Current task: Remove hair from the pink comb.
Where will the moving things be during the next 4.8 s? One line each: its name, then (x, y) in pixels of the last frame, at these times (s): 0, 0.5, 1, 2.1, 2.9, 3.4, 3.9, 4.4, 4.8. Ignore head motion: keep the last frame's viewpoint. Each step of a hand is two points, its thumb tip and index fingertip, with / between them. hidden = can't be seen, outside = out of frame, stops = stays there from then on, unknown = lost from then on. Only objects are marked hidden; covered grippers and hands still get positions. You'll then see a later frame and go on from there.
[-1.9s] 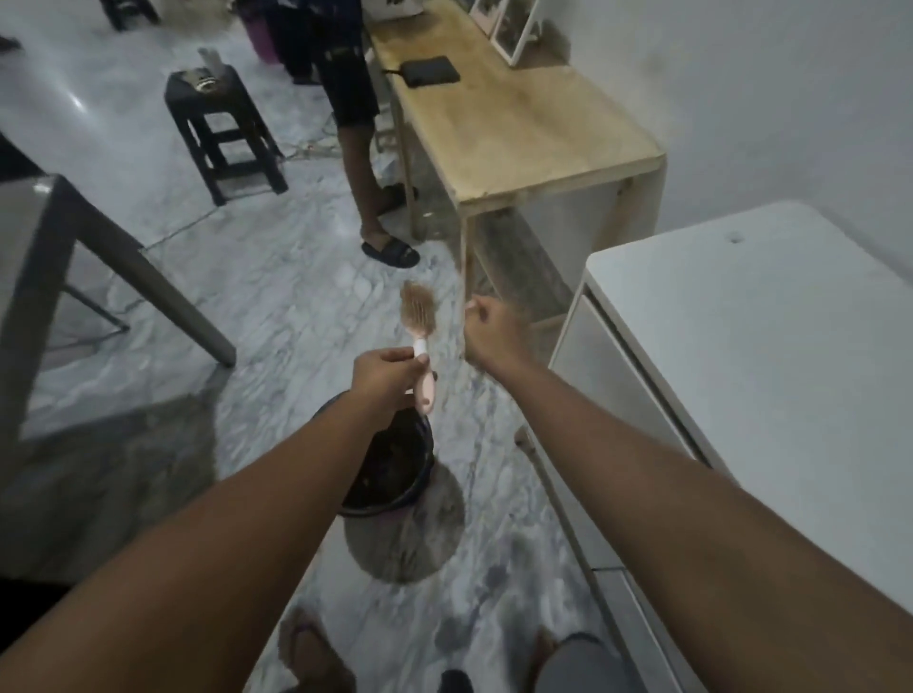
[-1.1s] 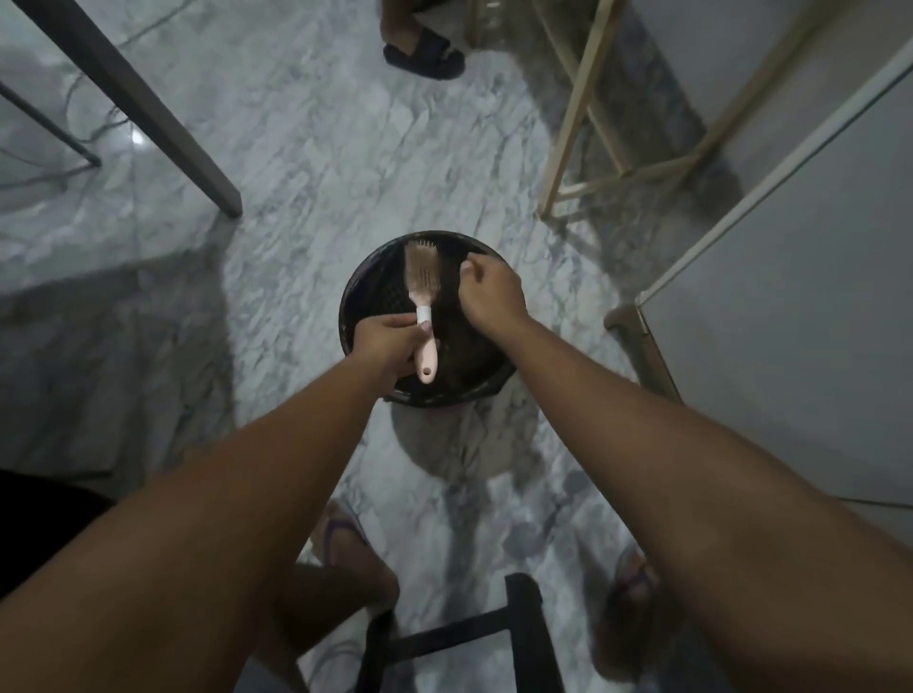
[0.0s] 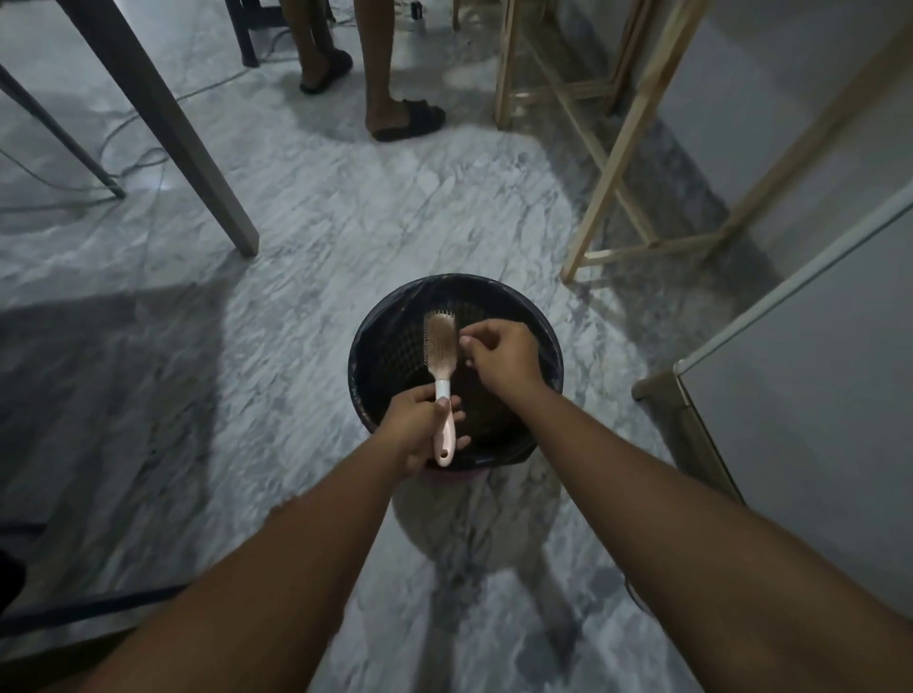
pink hairbrush: (442, 383) (437, 374) (436, 377) (425, 371) (433, 374) (408, 367) (440, 382) (445, 379) (444, 388)
left hand: (447, 404)/(451, 390) (440, 395)/(445, 382) (437, 399)/(445, 389) (424, 395)/(434, 381) (430, 396)/(438, 381) (414, 389)/(423, 380) (445, 412)/(446, 386) (449, 414)/(454, 386) (447, 421)/(451, 391)
right hand: (468, 338)/(463, 337) (500, 337)/(507, 323) (470, 313)/(465, 309) (480, 358)/(477, 361) (446, 338)/(453, 327) (504, 377)/(504, 371) (437, 352)/(456, 325) (453, 333)/(456, 337) (494, 243)/(494, 252)

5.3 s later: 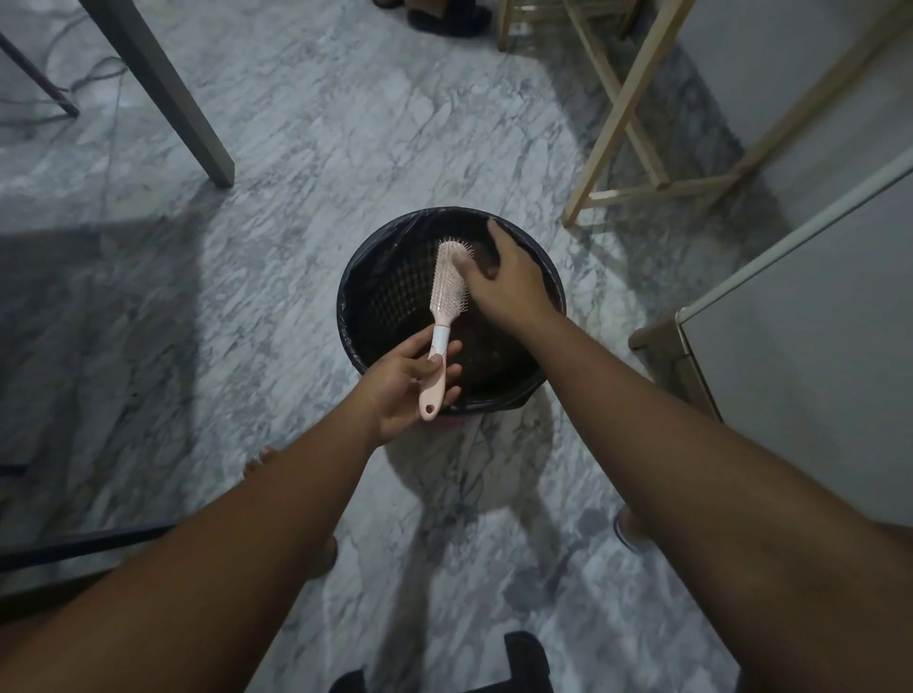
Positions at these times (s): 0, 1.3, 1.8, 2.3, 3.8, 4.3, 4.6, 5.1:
pink hairbrush: (442, 326) (440, 324) (427, 311) (442, 331) (440, 327) (432, 322) (430, 311) (426, 310)
left hand: (444, 364)/(447, 329) (441, 358)/(449, 329) (431, 344)/(436, 315) (442, 364)/(446, 335) (442, 358)/(449, 334) (435, 354)/(441, 331) (433, 345)/(443, 319) (430, 341)/(438, 315)
right hand: (458, 256)/(491, 224) (462, 292)/(474, 235) (510, 324)/(508, 320) (450, 272)/(458, 253) (471, 260)/(476, 268) (487, 317)/(502, 261) (456, 312)/(457, 309) (468, 284)/(485, 263)

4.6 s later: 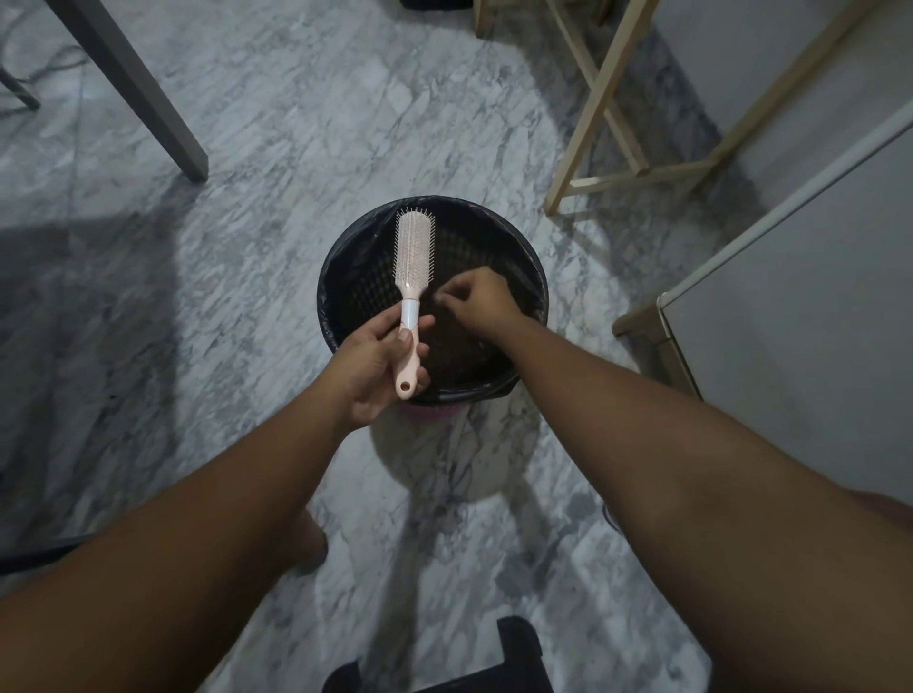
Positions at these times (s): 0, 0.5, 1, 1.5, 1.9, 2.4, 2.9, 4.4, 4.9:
pink hairbrush: (411, 300) (406, 299) (421, 321) (412, 321) (425, 320) (420, 313) stops
left hand: (415, 334)/(424, 308) (412, 331)/(418, 304) (425, 352)/(431, 325) (416, 353)/(421, 326) (428, 349)/(434, 321) (424, 346)/(431, 319) (425, 343)/(432, 314) (422, 347)/(427, 320) (421, 352)/(423, 318)
right hand: (437, 302)/(439, 298) (449, 272)/(465, 251) (439, 245)/(445, 247) (460, 255)/(466, 239) (432, 282)/(439, 275) (462, 205)/(455, 218) (414, 295)/(426, 265) (477, 217)/(464, 228) (433, 282)/(435, 272)

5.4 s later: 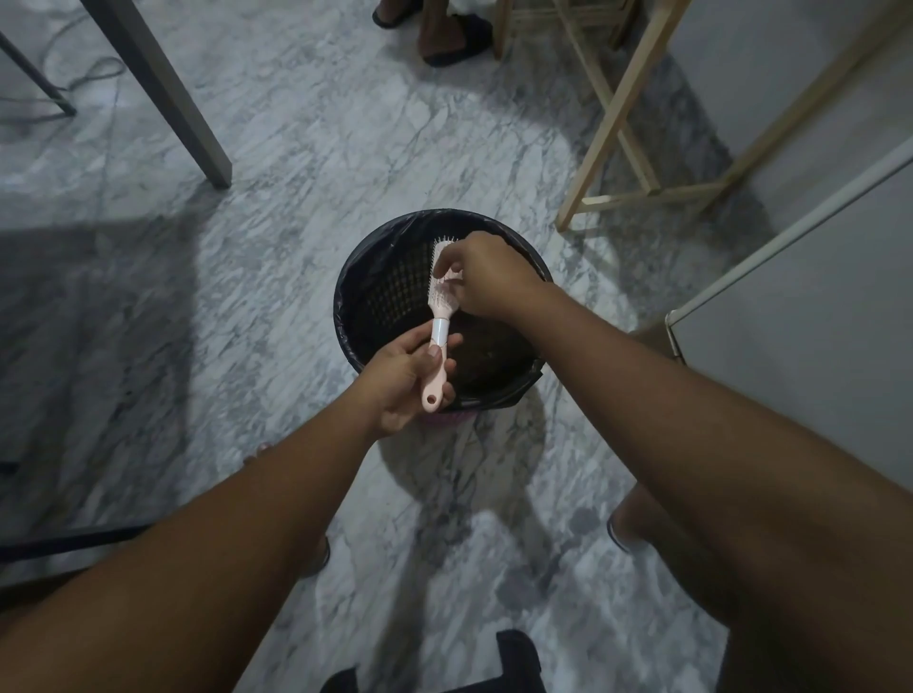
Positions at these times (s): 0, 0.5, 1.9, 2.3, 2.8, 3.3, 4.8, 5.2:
left hand: (443, 353)/(451, 328) (444, 354)/(452, 332) (426, 349)/(436, 324) (433, 351)/(441, 325) (434, 365)/(442, 336) (444, 372)/(451, 340) (441, 355)/(449, 330) (437, 348)/(442, 322)
right hand: (443, 286)/(438, 279) (460, 269)/(457, 272) (484, 312)/(480, 281) (438, 245)/(457, 234) (431, 227)/(459, 228) (455, 227)/(457, 244) (451, 281)/(455, 275) (454, 279)/(445, 277)

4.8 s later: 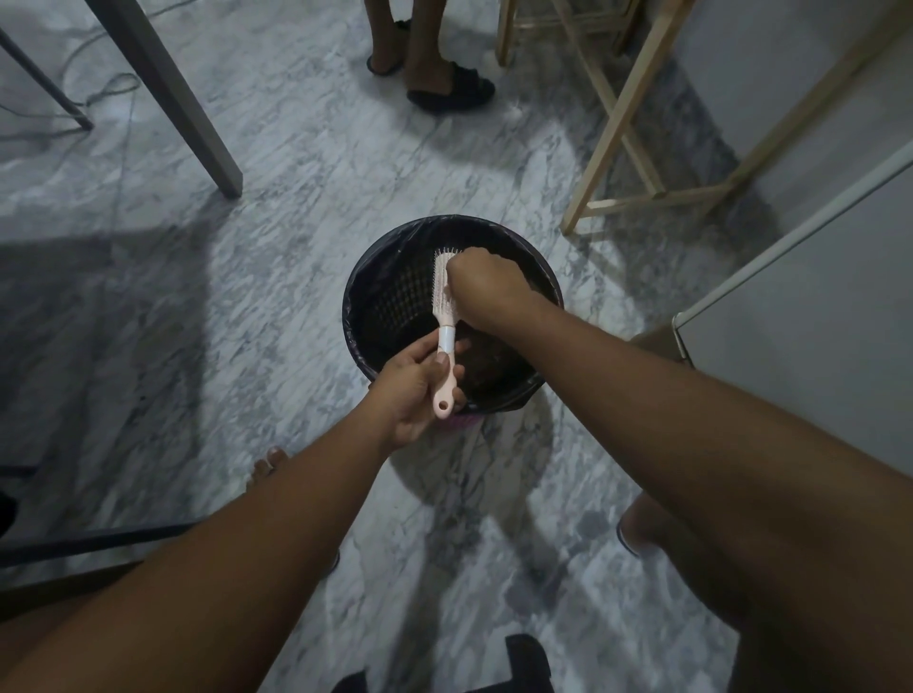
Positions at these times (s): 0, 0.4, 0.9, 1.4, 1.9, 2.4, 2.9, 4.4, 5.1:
pink hairbrush: (447, 330) (439, 322) (447, 327) (448, 325) (456, 329) (444, 323) (448, 304) (437, 308) (433, 310)
left hand: (448, 359)/(455, 334) (444, 352)/(449, 327) (448, 355)/(454, 332) (450, 356)/(455, 330) (455, 360)/(461, 332) (446, 356)/(454, 327) (450, 336)/(457, 307) (442, 337)/(446, 313) (437, 340)/(441, 315)
right hand: (457, 286)/(461, 279) (460, 284)/(451, 282) (464, 285)/(461, 277) (424, 290)/(478, 270) (423, 276)/(469, 243) (482, 230)/(480, 252) (471, 251)/(473, 263) (469, 271)/(466, 272) (481, 249)/(477, 252)

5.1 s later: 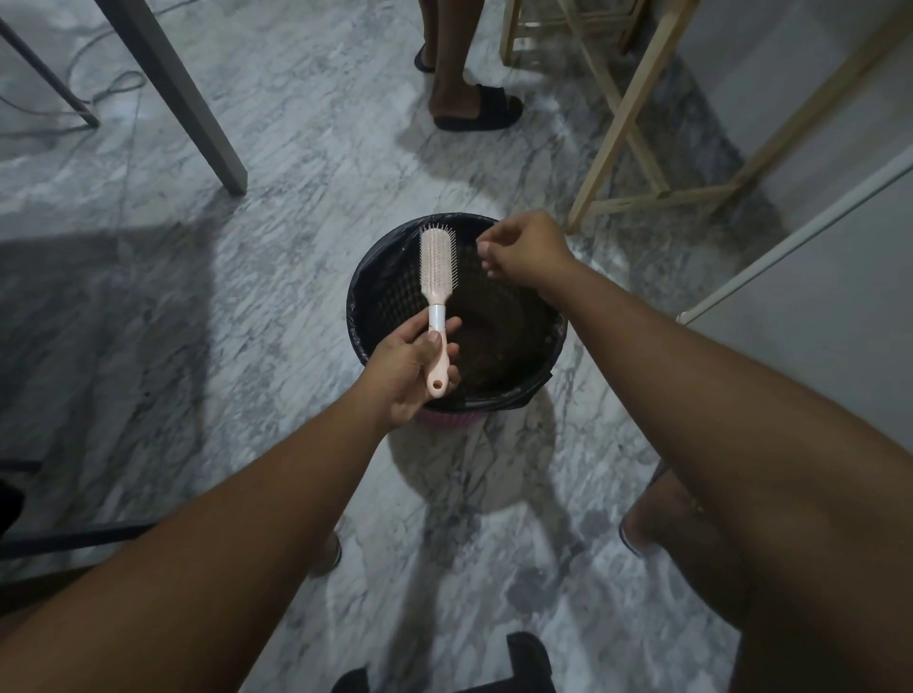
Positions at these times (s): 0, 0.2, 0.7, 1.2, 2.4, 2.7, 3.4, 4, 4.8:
pink hairbrush: (437, 307) (441, 309) (445, 307) (442, 315) (449, 315) (450, 316) (451, 330) (444, 324) (498, 248)
left hand: (441, 337)/(445, 312) (444, 337)/(450, 313) (448, 337)/(454, 311) (446, 344)/(448, 318) (453, 340)/(458, 317) (454, 344)/(458, 320) (452, 363)/(457, 334) (446, 353)/(450, 331) (501, 279)/(505, 272)
right hand: (485, 247)/(481, 249) (480, 269)/(474, 263) (451, 257)/(459, 255) (456, 279)/(462, 278) (437, 287)/(457, 279) (459, 260)/(469, 265) (493, 236)/(489, 251) (481, 271)/(484, 276) (555, 170)/(546, 192)

